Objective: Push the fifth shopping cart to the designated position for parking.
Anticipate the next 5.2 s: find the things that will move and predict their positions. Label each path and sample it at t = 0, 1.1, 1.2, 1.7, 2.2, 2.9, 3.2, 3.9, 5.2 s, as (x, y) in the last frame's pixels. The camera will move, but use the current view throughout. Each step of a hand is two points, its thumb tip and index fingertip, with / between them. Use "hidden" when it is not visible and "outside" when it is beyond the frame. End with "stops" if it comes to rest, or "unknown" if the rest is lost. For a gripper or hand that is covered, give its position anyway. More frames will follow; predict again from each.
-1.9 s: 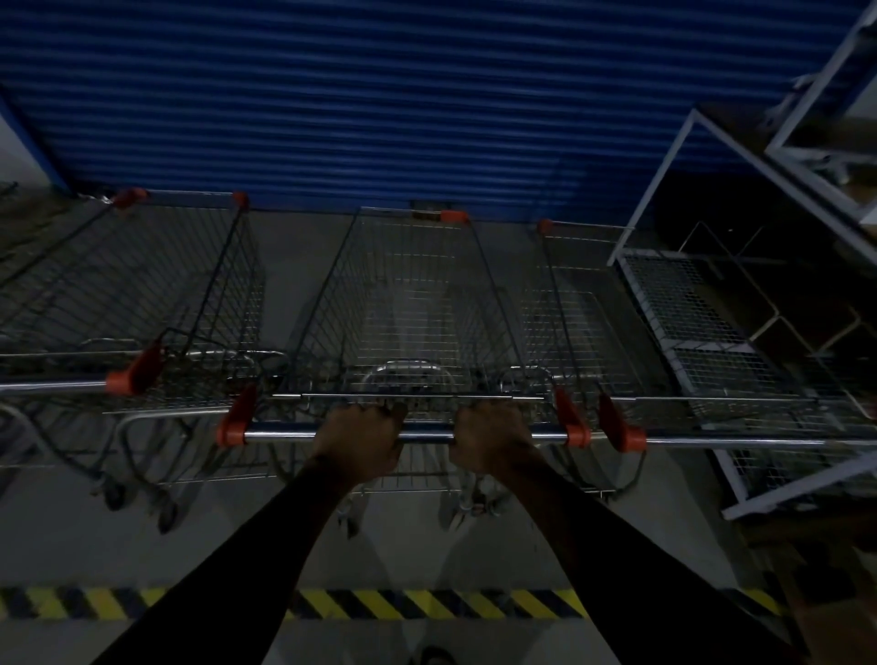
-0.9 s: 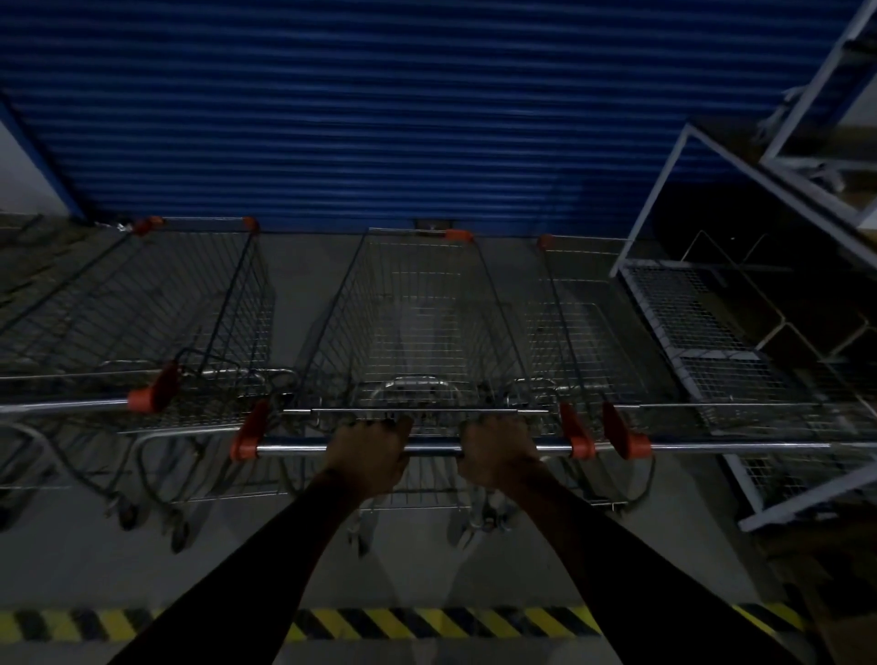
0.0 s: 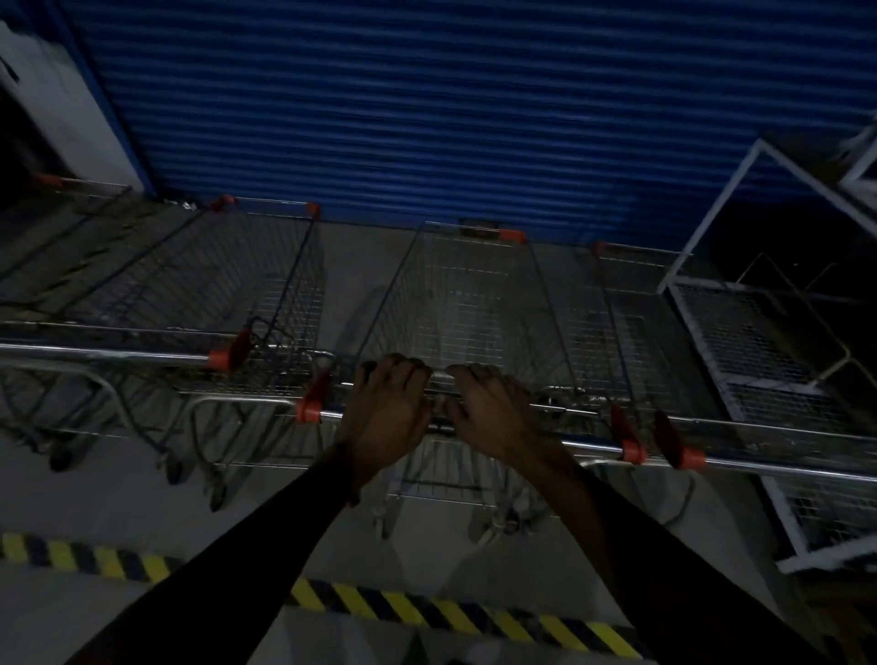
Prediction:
wire shopping cart with red corners: (212, 288) (212, 288) (212, 288) (236, 280) (244, 283) (242, 297) (241, 300) (242, 303) (258, 302)
left hand: (424, 409)/(422, 379) (133, 398)/(161, 356) (135, 382)/(167, 360) (99, 344)/(116, 322) (95, 345)/(109, 329) (72, 369)/(91, 347) (69, 374)/(87, 354) (68, 383)/(85, 361) outside/(13, 335)
right hand: (447, 399)/(448, 371) (162, 366)/(162, 330) (165, 371)/(159, 322) (198, 342)/(213, 341) (177, 348)/(215, 343) (152, 387)/(185, 373) (152, 391)/(184, 382) (155, 398)/(185, 385) (5, 357)/(63, 333)

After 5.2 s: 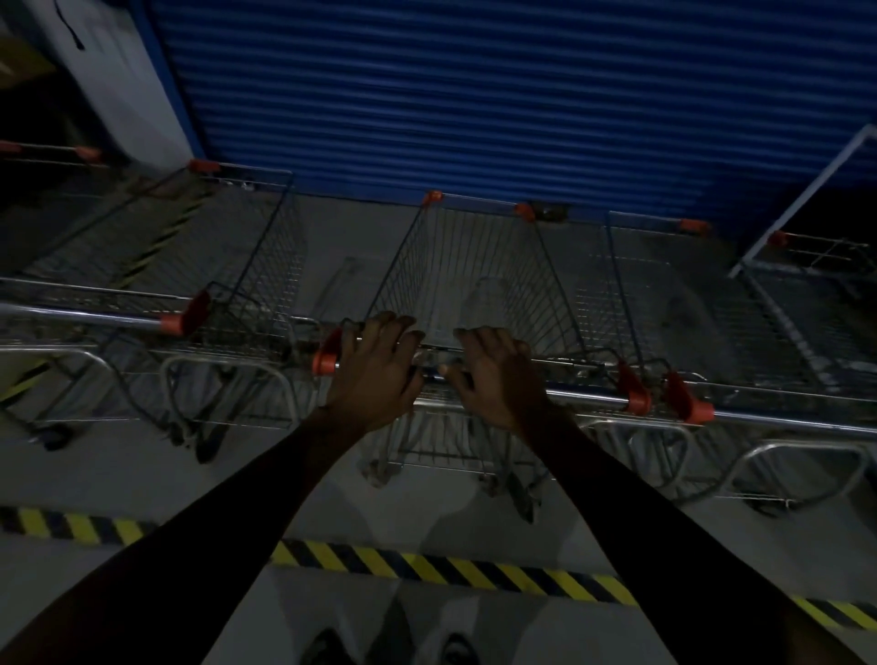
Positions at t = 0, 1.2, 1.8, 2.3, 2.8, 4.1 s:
wire shopping cart with white handle label: (185, 254) (185, 254) (205, 260) (243, 259) (266, 260) (274, 278)
left hand: (417, 375)/(412, 342) (133, 304)/(148, 287) (43, 283)/(71, 292) (58, 314)/(74, 296) (74, 306)/(82, 293) (62, 333)/(71, 319)
right hand: (447, 366)/(462, 339) (148, 302)/(167, 282) (99, 328)/(115, 317) (157, 315)/(186, 312) (178, 313)/(208, 308) (186, 357)/(213, 348)

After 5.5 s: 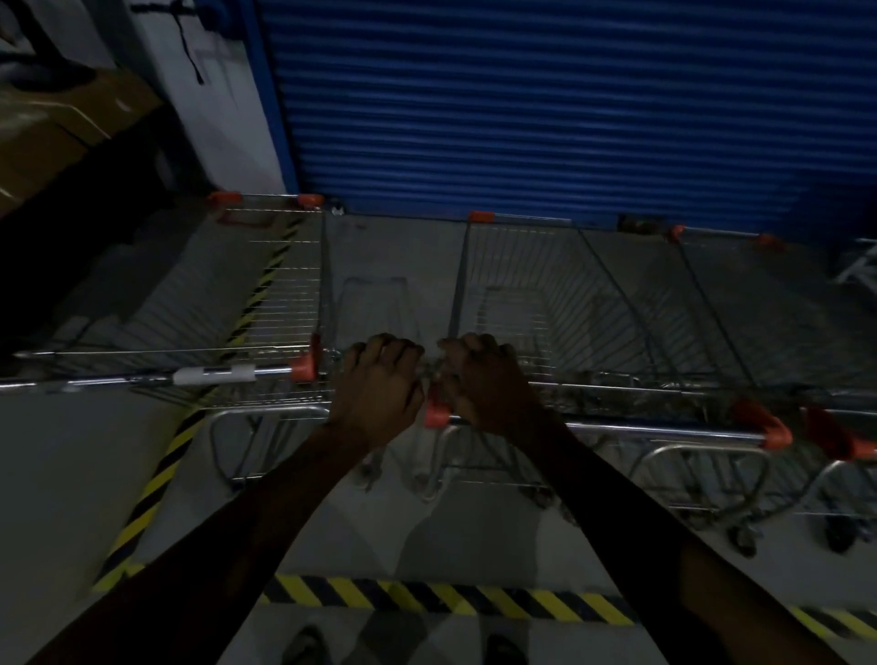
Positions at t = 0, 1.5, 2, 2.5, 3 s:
wire shopping cart with worn handle label: (226, 295) (283, 286) (304, 291) (306, 299) (303, 305)
left hand: (417, 385)/(413, 359) (204, 364)/(200, 346) (230, 372)/(222, 353) (214, 387)/(209, 365) (204, 402)/(201, 374)
right hand: (444, 378)/(446, 353) (285, 364)/(305, 351) (306, 376)/(327, 365) (283, 391)/(314, 379) (282, 408)/(316, 395)

